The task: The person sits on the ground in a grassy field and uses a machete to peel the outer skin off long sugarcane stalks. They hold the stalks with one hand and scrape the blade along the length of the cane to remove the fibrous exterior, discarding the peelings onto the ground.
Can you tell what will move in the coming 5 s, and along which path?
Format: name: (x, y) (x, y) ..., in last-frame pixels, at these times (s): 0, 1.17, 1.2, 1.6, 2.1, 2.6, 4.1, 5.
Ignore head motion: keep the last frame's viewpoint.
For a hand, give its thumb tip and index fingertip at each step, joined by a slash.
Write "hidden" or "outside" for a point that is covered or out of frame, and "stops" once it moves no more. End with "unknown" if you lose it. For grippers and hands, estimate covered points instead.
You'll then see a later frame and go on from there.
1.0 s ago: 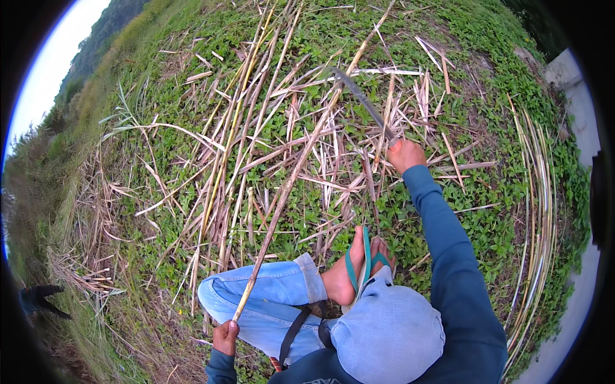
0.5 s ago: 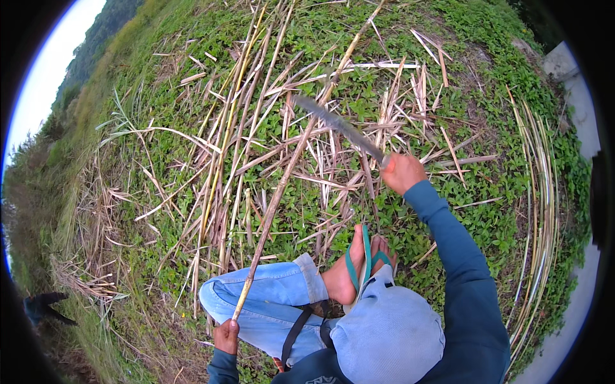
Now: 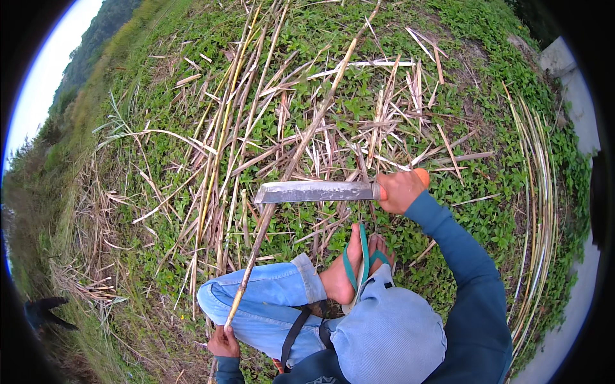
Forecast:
machete with orange handle: (338, 190) (367, 129) (377, 117) (320, 190) (347, 143) (342, 175) (311, 201) (354, 115)
long sugarcane stalk: (264, 223) (269, 221) (269, 226) (262, 239) (276, 210) (267, 207) (242, 217) (244, 218)
left hand: (226, 326)/(224, 324) (220, 328)/(215, 328) (220, 327)/(215, 327) (233, 327)/(230, 329) (222, 344)/(218, 344) (215, 344)/(211, 345) (197, 306)/(196, 313) (191, 329)/(190, 336)
right hand: (384, 188)/(390, 183) (398, 168)/(403, 168) (400, 164)/(405, 164) (363, 227)/(371, 221) (381, 176)/(387, 173) (379, 189)/(385, 182) (351, 218)/(357, 209) (373, 153)/(379, 154)

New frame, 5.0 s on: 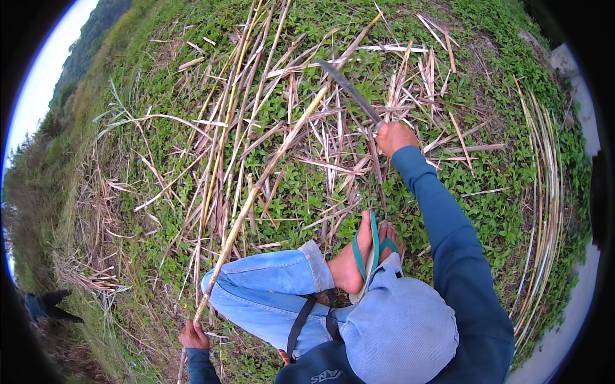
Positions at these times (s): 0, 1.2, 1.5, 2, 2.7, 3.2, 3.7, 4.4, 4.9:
machete with orange handle: (359, 99) (363, 135) (348, 131) (377, 90) (329, 132) (343, 143) (352, 162) (387, 97) (383, 129)
long sugarcane stalk: (247, 206) (259, 174) (258, 188) (264, 184) (259, 182) (278, 160) (282, 187) (285, 191) (294, 197)
left hand: (196, 323)/(196, 330) (230, 219)/(231, 215) (221, 245)/(218, 237) (223, 247)/(216, 241) (225, 227)/(229, 234) (262, 174)/(270, 185) (267, 213)/(261, 214) (269, 221)/(262, 230) (283, 225)/(275, 234)
right hand: (379, 138)/(386, 139) (377, 182)/(389, 176) (380, 154)/(385, 152) (398, 121)/(402, 121) (358, 154)/(365, 152) (372, 186)/(378, 184) (380, 174)/(385, 171) (400, 113)/(405, 117) (409, 123)/(416, 124)

